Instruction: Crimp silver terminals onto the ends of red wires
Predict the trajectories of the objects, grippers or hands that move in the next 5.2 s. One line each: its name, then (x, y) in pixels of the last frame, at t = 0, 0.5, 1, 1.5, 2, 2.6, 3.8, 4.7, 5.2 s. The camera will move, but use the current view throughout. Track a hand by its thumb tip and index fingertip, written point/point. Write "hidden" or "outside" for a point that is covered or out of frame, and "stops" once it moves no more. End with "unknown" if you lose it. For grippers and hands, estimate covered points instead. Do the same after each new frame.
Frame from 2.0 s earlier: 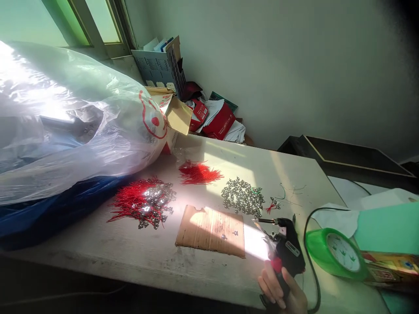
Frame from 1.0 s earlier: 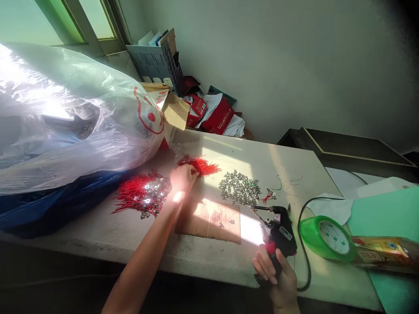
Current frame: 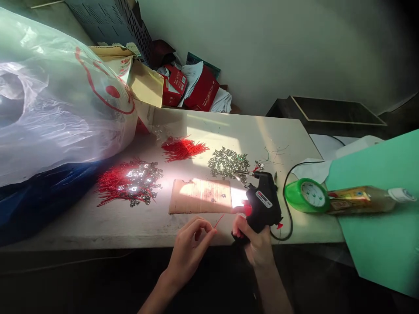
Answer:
black soldering gun with red trigger: (263, 204) (249, 205) (265, 202) (264, 200) (265, 200) (265, 200) (266, 200) (266, 200) (257, 202)
short red wire: (218, 222) (221, 238) hidden hidden hidden (205, 190) stops
left hand: (213, 229)/(210, 237) (224, 238)/(220, 241) (204, 205)/(204, 208) (213, 200)/(210, 202) (213, 200)/(210, 203) (217, 216)/(220, 208) (229, 222)/(229, 209) stops
right hand: (238, 219)/(238, 209) (226, 221)/(227, 208) (241, 216)/(246, 204) (250, 212)/(247, 210) (251, 212)/(248, 204) (251, 212)/(247, 203) (253, 212)/(248, 203) (253, 211)/(248, 199) (239, 213)/(243, 209)

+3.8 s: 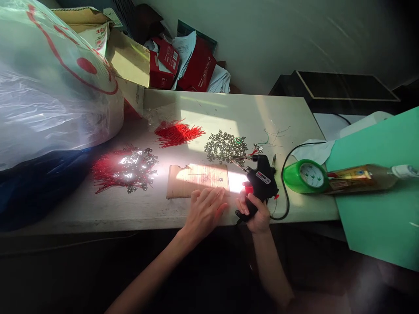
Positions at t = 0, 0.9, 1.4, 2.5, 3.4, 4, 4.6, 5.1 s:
black soldering gun with red trigger: (262, 181) (262, 181) (253, 184) (252, 184) (255, 184) (257, 186) (260, 188) (260, 189)
left hand: (224, 204)/(225, 191) (225, 204)/(225, 190) (223, 204)/(225, 191) (223, 202)/(227, 198) (218, 195)/(222, 194) (222, 186)/(224, 185) (225, 190)/(225, 180) (218, 183)/(219, 177)
right hand: (248, 193)/(244, 185) (248, 192)/(244, 182) (234, 196)/(239, 191) (236, 195)/(238, 193) (239, 194)/(240, 191) (239, 196)/(235, 194) (240, 197)/(231, 198) (241, 198)/(233, 199)

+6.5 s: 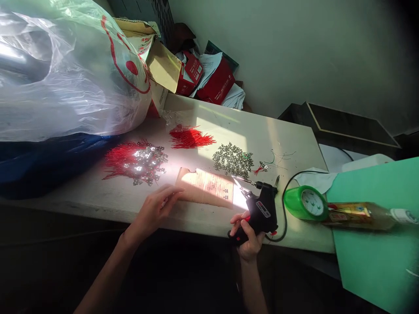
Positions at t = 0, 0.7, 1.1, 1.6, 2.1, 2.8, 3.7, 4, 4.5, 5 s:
black soldering gun with red trigger: (262, 211) (254, 206) (253, 207) (251, 206) (257, 211) (264, 221) (252, 219) (251, 218) stops
left hand: (180, 195)/(184, 192) (205, 193)/(206, 197) (206, 193)/(207, 196) (206, 192)/(207, 196) (208, 192)/(210, 194) (214, 193)/(214, 196) stops
right hand: (244, 220)/(241, 217) (241, 218)/(236, 215) (240, 218)/(236, 215) (238, 218)/(235, 215) (243, 223)/(240, 217) (248, 226)/(247, 219) (243, 223)/(235, 226) stops

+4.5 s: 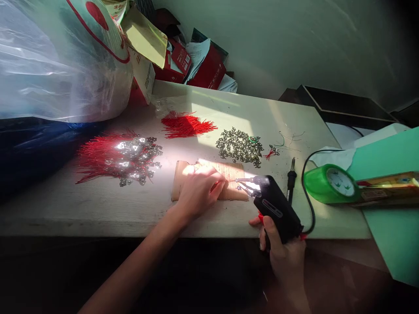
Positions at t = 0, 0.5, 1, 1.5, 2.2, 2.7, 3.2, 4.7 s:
right hand: (266, 216)/(256, 223) (265, 216)/(255, 224) (265, 216)/(254, 224) (263, 217)/(255, 225) (262, 218)/(256, 227) (263, 217)/(257, 232) (263, 218)/(255, 224) (263, 217)/(255, 225)

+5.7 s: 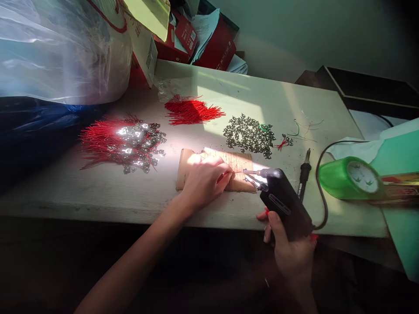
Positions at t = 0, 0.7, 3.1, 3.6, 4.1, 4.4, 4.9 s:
black soldering gun with red trigger: (284, 203) (285, 204) hidden (309, 207) stops
left hand: (230, 173)/(231, 177) (230, 173)/(230, 177) (174, 176)/(177, 176) (240, 182)/(236, 184) (245, 178)/(237, 183) (249, 181)/(243, 185) (246, 179)/(241, 182)
right hand: (270, 212)/(262, 218) (271, 210)/(270, 203) unknown

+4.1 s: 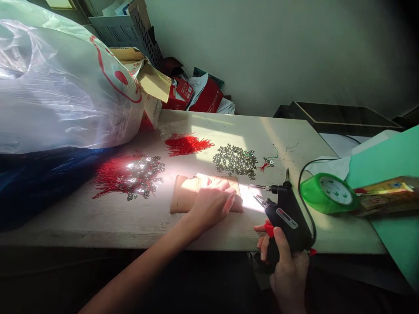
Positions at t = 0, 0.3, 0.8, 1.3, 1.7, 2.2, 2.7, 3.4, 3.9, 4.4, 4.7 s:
left hand: (231, 198)/(226, 204) (235, 200)/(231, 205) (232, 199)/(230, 202) (232, 193)/(227, 195) (231, 191)/(227, 191) (229, 189)/(226, 186) (231, 193)/(224, 184) (234, 194)/(225, 184) (233, 194)/(225, 187) (230, 192)/(227, 196) (232, 192)/(228, 196)
right hand: (274, 230)/(263, 224) (273, 229)/(261, 227) (273, 230)/(261, 226) (273, 230)/(261, 230) (273, 228)/(260, 233) (273, 230)/(263, 243) (273, 228)/(260, 231) (273, 229)/(260, 232) (273, 230)/(260, 231) (273, 230)/(260, 235) (273, 230)/(262, 236)

